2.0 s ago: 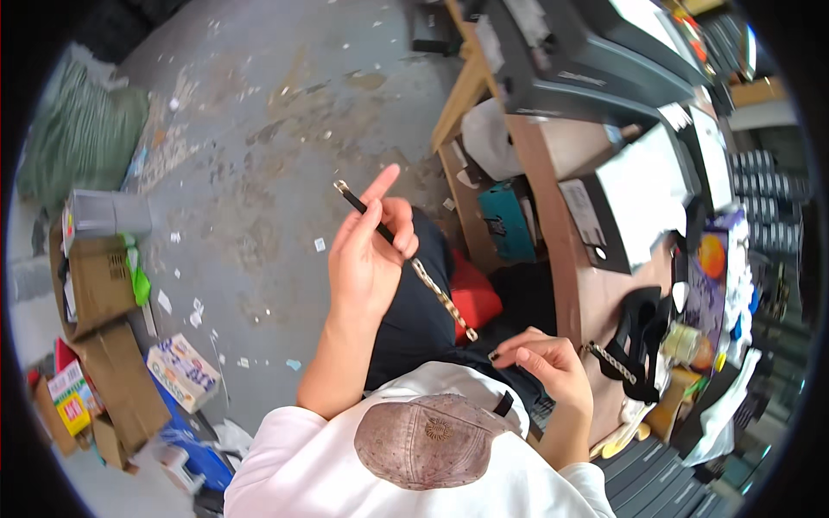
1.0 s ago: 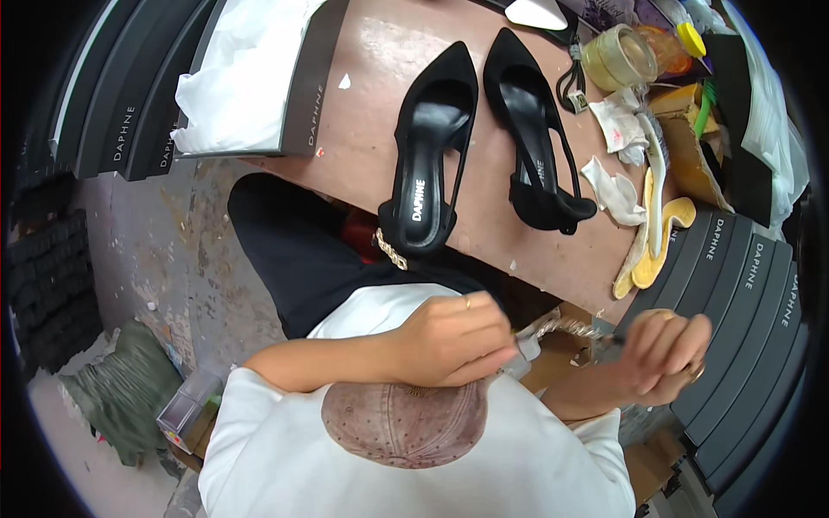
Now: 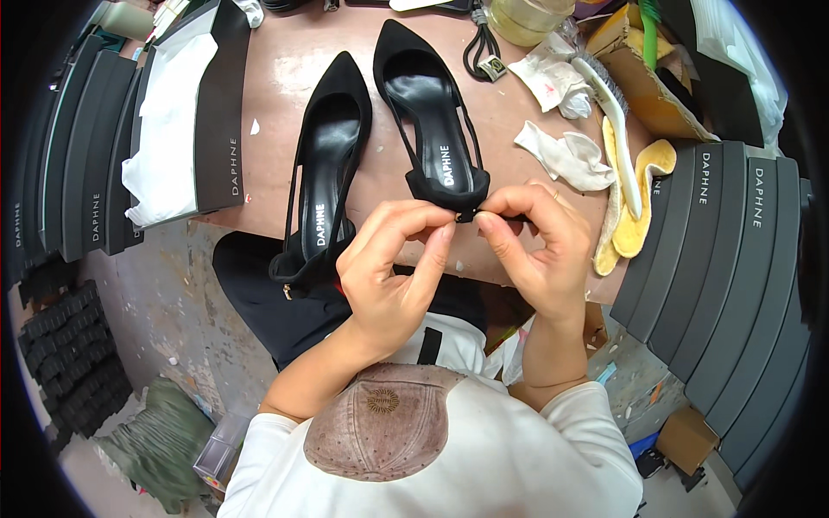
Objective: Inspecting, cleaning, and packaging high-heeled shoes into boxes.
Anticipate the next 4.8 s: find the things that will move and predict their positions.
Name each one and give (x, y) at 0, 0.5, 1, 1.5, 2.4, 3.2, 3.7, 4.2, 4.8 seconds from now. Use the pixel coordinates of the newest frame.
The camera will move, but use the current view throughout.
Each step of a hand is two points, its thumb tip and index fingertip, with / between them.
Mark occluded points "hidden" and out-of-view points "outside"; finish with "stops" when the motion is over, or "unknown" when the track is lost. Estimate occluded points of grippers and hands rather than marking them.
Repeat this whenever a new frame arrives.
black ankle strap with gold chain: (471, 214) (449, 223) (385, 230) (445, 221) (460, 209) (478, 212) (479, 210) (519, 203) (512, 203)
left hand: (445, 226)/(443, 212) (438, 240)/(425, 225) (279, 262)/(278, 249) (431, 251)/(412, 233) (423, 219)/(397, 161) (405, 209)/(398, 154) (426, 214)/(404, 163) (475, 218)/(441, 187) (474, 212)/(445, 202)
right hand: (480, 219)/(490, 210) (454, 236)/(458, 182) (445, 215)/(481, 175) (476, 228)/(482, 221) (480, 216)/(490, 207) (518, 214)/(531, 194) (499, 219)/(512, 199) (567, 199)/(564, 188) (542, 182)/(544, 170)

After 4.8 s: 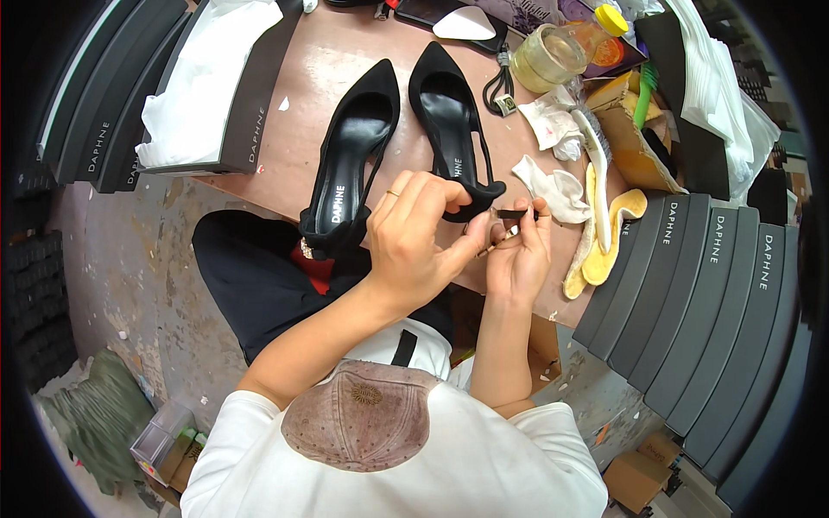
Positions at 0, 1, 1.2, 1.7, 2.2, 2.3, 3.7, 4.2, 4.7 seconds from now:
black ankle strap with gold chain: (508, 218) (455, 211) (461, 221) (468, 214) (475, 218) (475, 218) hidden hidden (496, 274)
black high-heeled shoe: (350, 158) (350, 158) (350, 158) (350, 158) (350, 158) (350, 158) (350, 158) (350, 158) (295, 176)
black high-heeled shoe: (451, 129) (451, 129) (451, 129) (451, 129) (451, 129) (451, 129) (451, 129) (445, 125) (469, 144)
left hand: (480, 217)/(461, 202) (448, 220)/(446, 207) (466, 225)/(465, 212) (449, 212)/(445, 206) (446, 238)/(460, 206) (455, 232)/(464, 202) (498, 272)/(482, 221) (393, 242)/(329, 168) (232, 236)/(268, 200)
right hand: (532, 207)/(535, 197) (485, 229)/(493, 213) (484, 220)/(497, 210) (478, 225)/(481, 214) (474, 222)/(482, 214) (473, 222)/(483, 215) (544, 204)/(567, 177) (445, 182)/(478, 177) (552, 233)/(518, 214)

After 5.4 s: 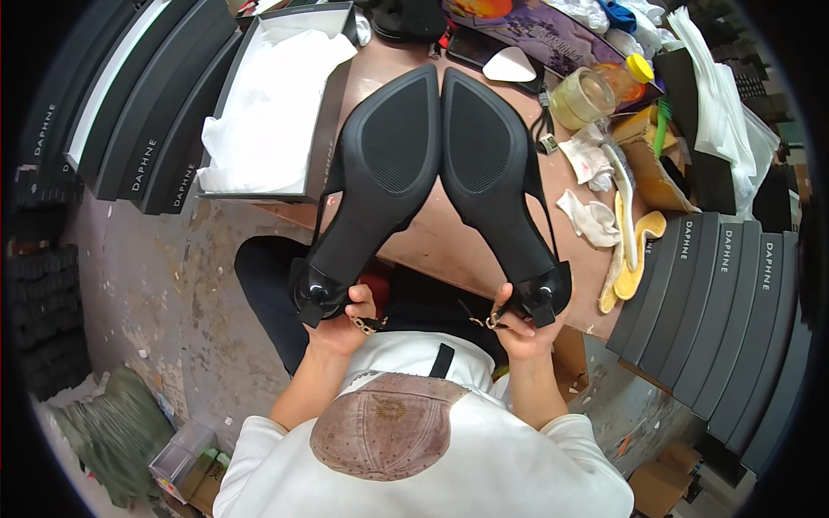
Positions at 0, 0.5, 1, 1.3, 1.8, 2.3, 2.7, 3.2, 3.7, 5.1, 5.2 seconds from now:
black ankle strap with gold chain: (490, 320) hidden hidden hidden hidden (495, 273) hidden hidden hidden hidden hidden
black high-heeled shoe: (369, 194) (387, 247) (393, 330) (391, 336) (404, 198) (428, 190) stops
black high-heeled shoe: (503, 194) (529, 196) (525, 175) (512, 175) (518, 187) (484, 192) stops
white tissue paper: (272, 114) (272, 114) (272, 114) (272, 114) (272, 114) (272, 114) (297, 96) (236, 106) hidden hidden hidden
white ribbed foam sheet: hidden hidden hidden hidden hidden hidden hidden (231, 155) (228, 108) (457, 9) outside
left hand: (305, 276)/(329, 260) (361, 362)/(320, 334) (270, 433)/(275, 370) (281, 433)/(276, 374) (447, 319)/(398, 303) (336, 181)/(302, 112) (286, 156)/(281, 142) (225, 76)/(228, 65) (210, 132)/(218, 125) (314, 68)/(310, 55) (271, 62)/(264, 41)
right hand: (572, 275)/(539, 268) (538, 293)/(567, 283) (549, 300)/(578, 288) (536, 300)/(567, 287) (490, 286)/(532, 286) (599, 208)/(605, 177) (312, 83)/(297, 64) (237, 112)/(225, 63) unknown

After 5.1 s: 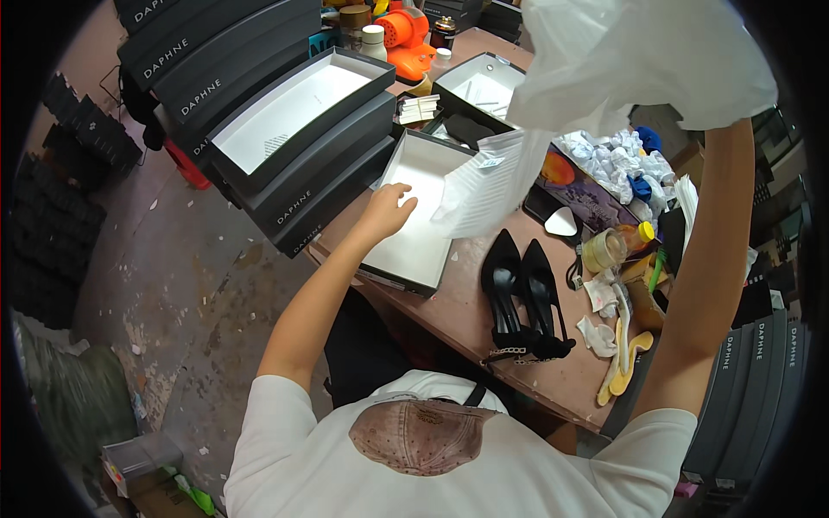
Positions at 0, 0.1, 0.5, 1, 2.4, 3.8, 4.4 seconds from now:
white tissue paper: (674, 65) (648, 77) (706, 142) (690, 141) (745, 148) (630, 225) (410, 205)
white ribbed foam sheet: (505, 162) (481, 149) (536, 151) (527, 143) outside (469, 197) (463, 171)
left hand: (440, 193)/(432, 180) (424, 178)/(415, 157) (468, 185)/(457, 192) (398, 167)/(404, 174) (431, 43)/(467, 18) (420, 260)/(417, 223) (390, 196)/(392, 170)
right hand: (733, 96)/(726, 93) (669, 85)/(661, 81) (675, 131)/(664, 122) (668, 139)/(658, 131) (672, 101)/(665, 95) (625, 213)/(638, 198) (398, 234)/(400, 209)

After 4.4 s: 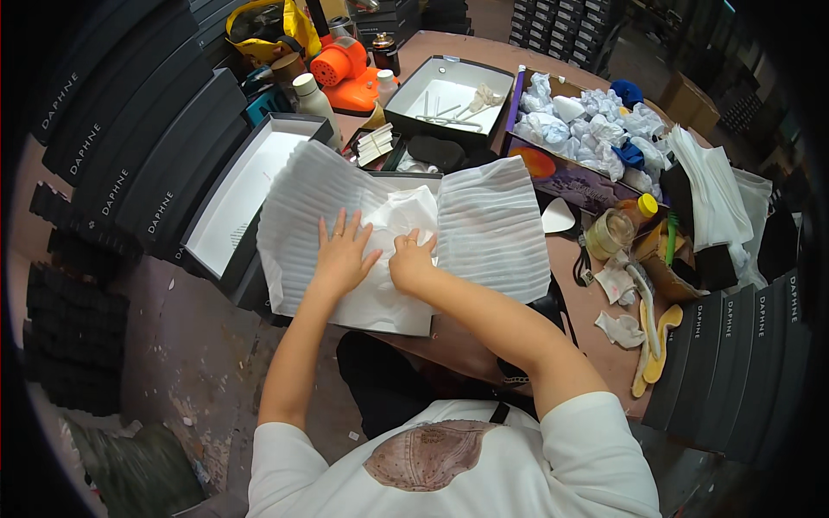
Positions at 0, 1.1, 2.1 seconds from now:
white tissue paper: (395, 253) (401, 234) (394, 253)
white ribbed foam sheet: (402, 240) (441, 202) (441, 202)
left hand: (373, 249)/(370, 221) (379, 167)/(364, 142) (400, 127)/(396, 122)
right hand: (399, 277)/(396, 250) (387, 303)/(381, 283) (405, 149)/(413, 131)

